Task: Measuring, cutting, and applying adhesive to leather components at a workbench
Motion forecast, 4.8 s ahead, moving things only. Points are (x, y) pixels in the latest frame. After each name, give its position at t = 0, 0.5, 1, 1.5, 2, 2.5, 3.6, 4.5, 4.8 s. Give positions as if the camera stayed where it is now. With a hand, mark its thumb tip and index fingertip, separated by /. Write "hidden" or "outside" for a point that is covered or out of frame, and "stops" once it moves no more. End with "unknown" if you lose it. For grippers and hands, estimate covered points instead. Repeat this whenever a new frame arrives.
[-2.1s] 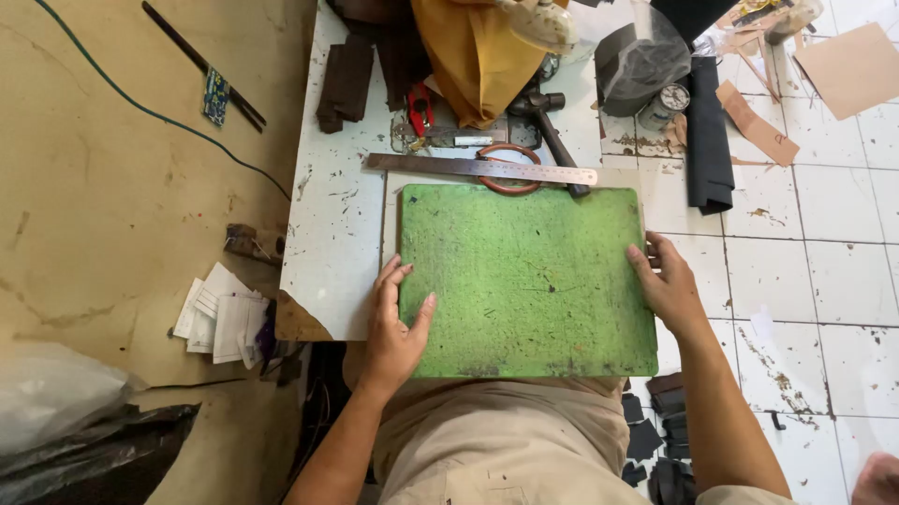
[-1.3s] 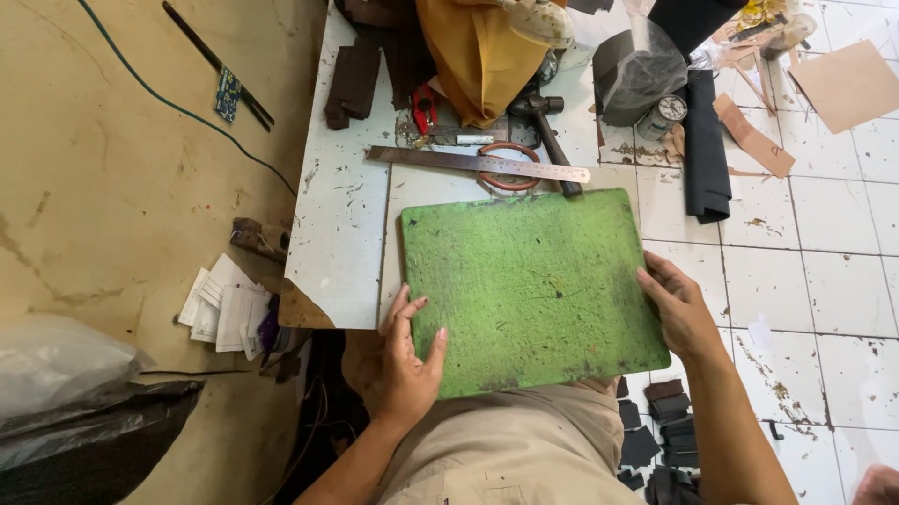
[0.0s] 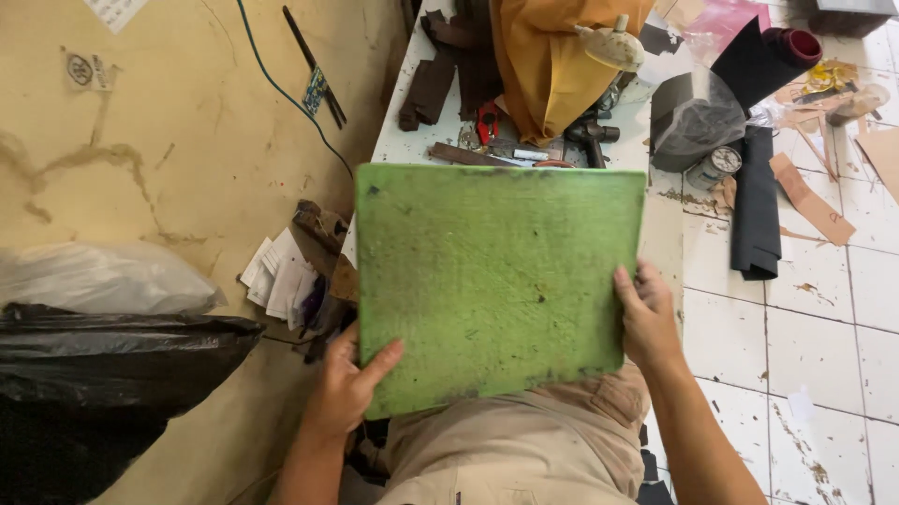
green cutting board: (496, 283) (288, 195) (266, 85) (334, 93) (370, 99) (380, 128) (383, 146) hidden hidden
left hand: (398, 346)/(400, 324) (238, 296)/(213, 271) (262, 184)/(242, 179) (322, 146)/(314, 146) (369, 134)/(360, 133) (382, 157)/(375, 153) (378, 167)/(372, 162) (368, 103)/(371, 107) (389, 89)/(392, 82)
right hand: (620, 271)/(612, 252) (426, 155)/(416, 154) (370, 170)/(367, 162) (370, 178)/(365, 169) (369, 170)/(365, 164) (367, 159)/(363, 157) (368, 158)/(366, 153) (363, 176)/(361, 168) (378, 188)/(376, 183)

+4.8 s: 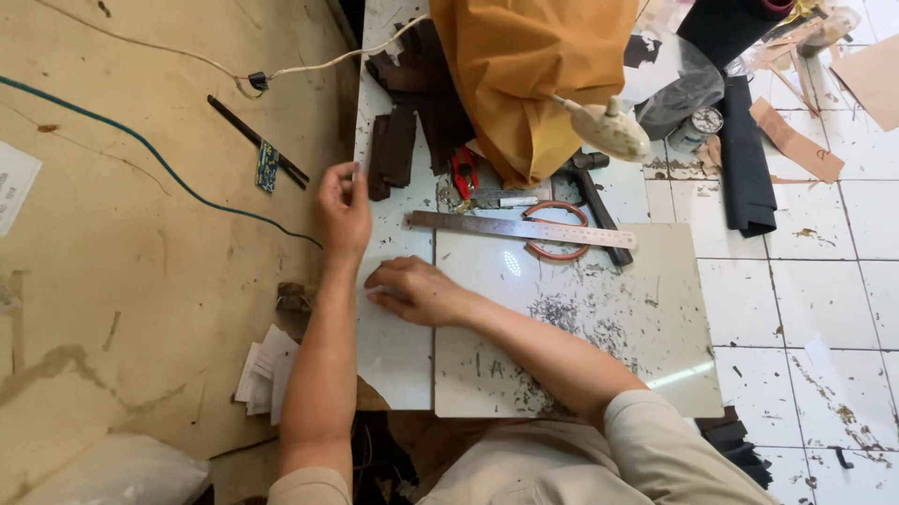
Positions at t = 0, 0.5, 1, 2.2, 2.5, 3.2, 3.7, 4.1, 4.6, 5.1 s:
steel ruler: (520, 229) (519, 227) (519, 220) (537, 237) stops
black hammer: (596, 203) (596, 203) (596, 203) (605, 199) (616, 197) stops
left hand: (359, 177)/(360, 168) (513, 302)/(512, 278) (529, 317)/(515, 287) (567, 357)/(547, 368) (566, 352)/(549, 366) (560, 345)/(569, 343) (558, 341)/(566, 338) stops
right hand: (372, 296)/(368, 291) (567, 249)/(563, 220) (566, 229)/(563, 218) (629, 263)/(624, 242) (655, 247)/(649, 229) (565, 342)/(566, 339) (561, 337)/(568, 335) stops

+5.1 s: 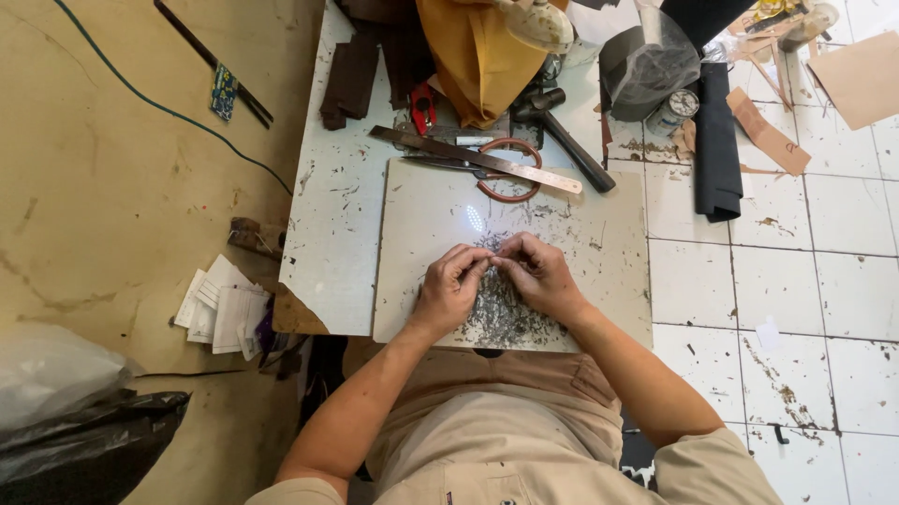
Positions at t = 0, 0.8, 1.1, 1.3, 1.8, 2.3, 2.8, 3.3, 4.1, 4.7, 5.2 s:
steel ruler: (476, 159) (468, 151) (473, 143) (470, 141) (466, 154) stops
scissors with copper-colored handles: (479, 168) (480, 160) (480, 148) stops
left hand: (486, 259)/(494, 259) (489, 262)/(491, 263) (492, 263)/(495, 264) (491, 265)/(493, 264) (491, 264)/(484, 267) (495, 265)/(493, 273) (497, 269)/(500, 264) (519, 295)/(501, 304) (515, 296)/(516, 290) (617, 353)/(632, 330) (665, 379)/(685, 359)
right hand: (495, 260)/(499, 257) (505, 167)/(508, 154) (510, 151)/(512, 143) (505, 148)/(506, 138) (483, 181)/(488, 181) (486, 247)/(487, 247) (511, 275)/(510, 272) (540, 313)/(552, 325) (594, 357)/(600, 356) (658, 384)/(662, 377) (653, 389)/(667, 381)

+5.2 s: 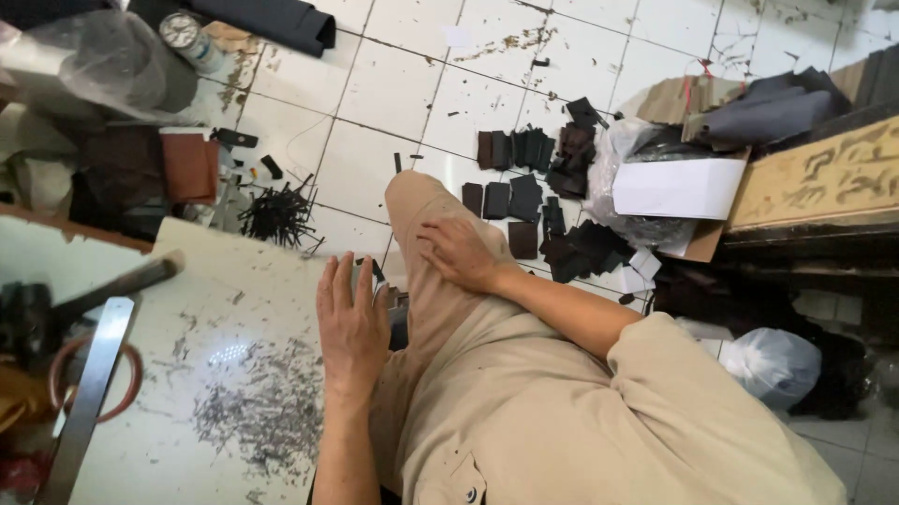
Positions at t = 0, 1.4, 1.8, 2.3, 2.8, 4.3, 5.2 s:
left hand: (385, 284)/(368, 258) (478, 80)/(462, 95) outside outside (566, 53)/(559, 62) (645, 90)/(644, 92) (643, 89)/(644, 90)
right hand: (421, 253)/(418, 235) (479, 127)/(471, 120) (571, 142)/(570, 157) (554, 78)/(546, 94) (539, 121)/(537, 129) (569, 162)/(585, 164) (564, 184)/(574, 188)

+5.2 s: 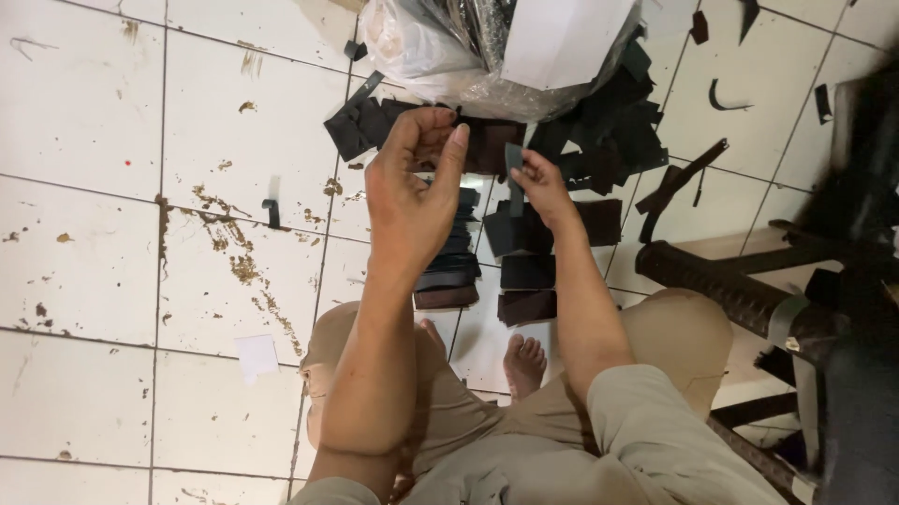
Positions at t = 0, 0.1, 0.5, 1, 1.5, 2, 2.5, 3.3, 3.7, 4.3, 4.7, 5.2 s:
short dark gray leather strip: (514, 175) (536, 167) (608, 125) hidden hidden hidden hidden hidden hidden hidden hidden hidden
bundle of brown and black leather panels: (478, 143) (478, 143) (478, 143) (468, 134) (463, 131) (467, 125) (488, 148) (469, 135) (459, 135) (486, 151) (612, 165) (766, 244)
left hand: (460, 129)/(453, 120) (462, 127)/(457, 119) (509, 142)/(500, 131) (458, 131)/(454, 119) (440, 121)/(436, 109) (437, 113)/(432, 104) (457, 114)/(451, 106) (474, 116)/(465, 108) (473, 113)/(467, 105) (469, 111)/(463, 106) (570, 191)/(521, 194) (668, 212)/(651, 175)
right hand: (510, 171)/(513, 149) (541, 170)/(548, 147) (604, 130)/(621, 108) (448, 154)/(454, 126) (444, 144)/(450, 130) (442, 140)/(452, 123) (528, 170)/(533, 142) (476, 156)/(477, 114) (474, 153)/(476, 128) (498, 153)/(487, 124) (572, 183)/(584, 142) (643, 228)/(656, 198)

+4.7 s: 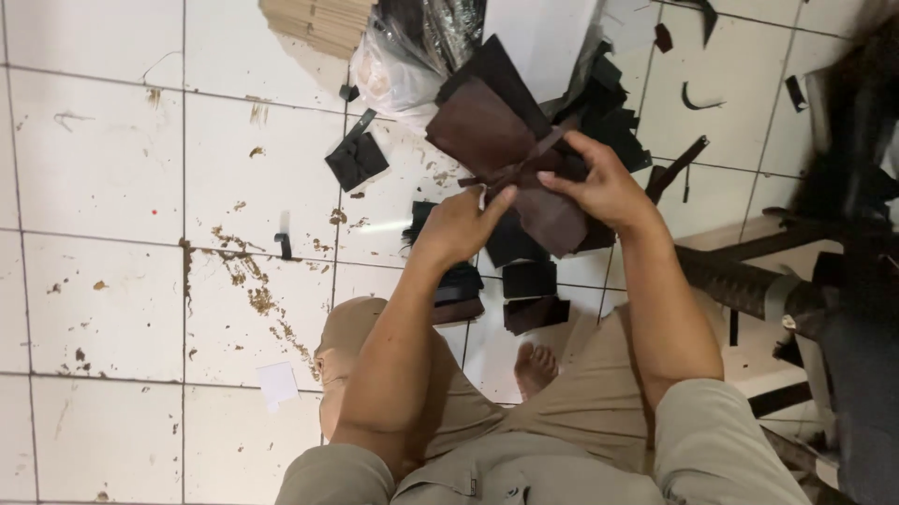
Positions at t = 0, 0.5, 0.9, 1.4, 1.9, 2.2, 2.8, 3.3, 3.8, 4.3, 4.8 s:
bundle of brown and black leather panels: (511, 151) (590, 205) (570, 197) (562, 221) (524, 256) (505, 245) (510, 214) (622, 185) (739, 238) outside hidden
stack of white cards with red rubber band: hidden hidden (680, 27) (680, 27) (634, 29) (619, 26) (648, 12) (815, 105) outside outside hidden
small black leather scrap: hidden (645, 231) (625, 224) hidden hidden hidden hidden hidden hidden hidden hidden
left hand: (519, 188)/(487, 198) (611, 198)/(598, 168) (569, 184)/(571, 171) (564, 202)/(567, 191) (527, 251)/(524, 253) (507, 244)/(509, 243) (515, 211)/(516, 211) (640, 177)/(631, 155) (765, 235)/(751, 209) outside unknown
right hand: (527, 183)/(533, 146) (596, 216)/(605, 188) (584, 210)/(591, 173) (606, 131)/(610, 125) (622, 45)/(653, 27) (601, 41)/(642, 20) (647, 37)/(669, 24) (791, 140)/(806, 131) (801, 273)/(810, 261) outside unknown

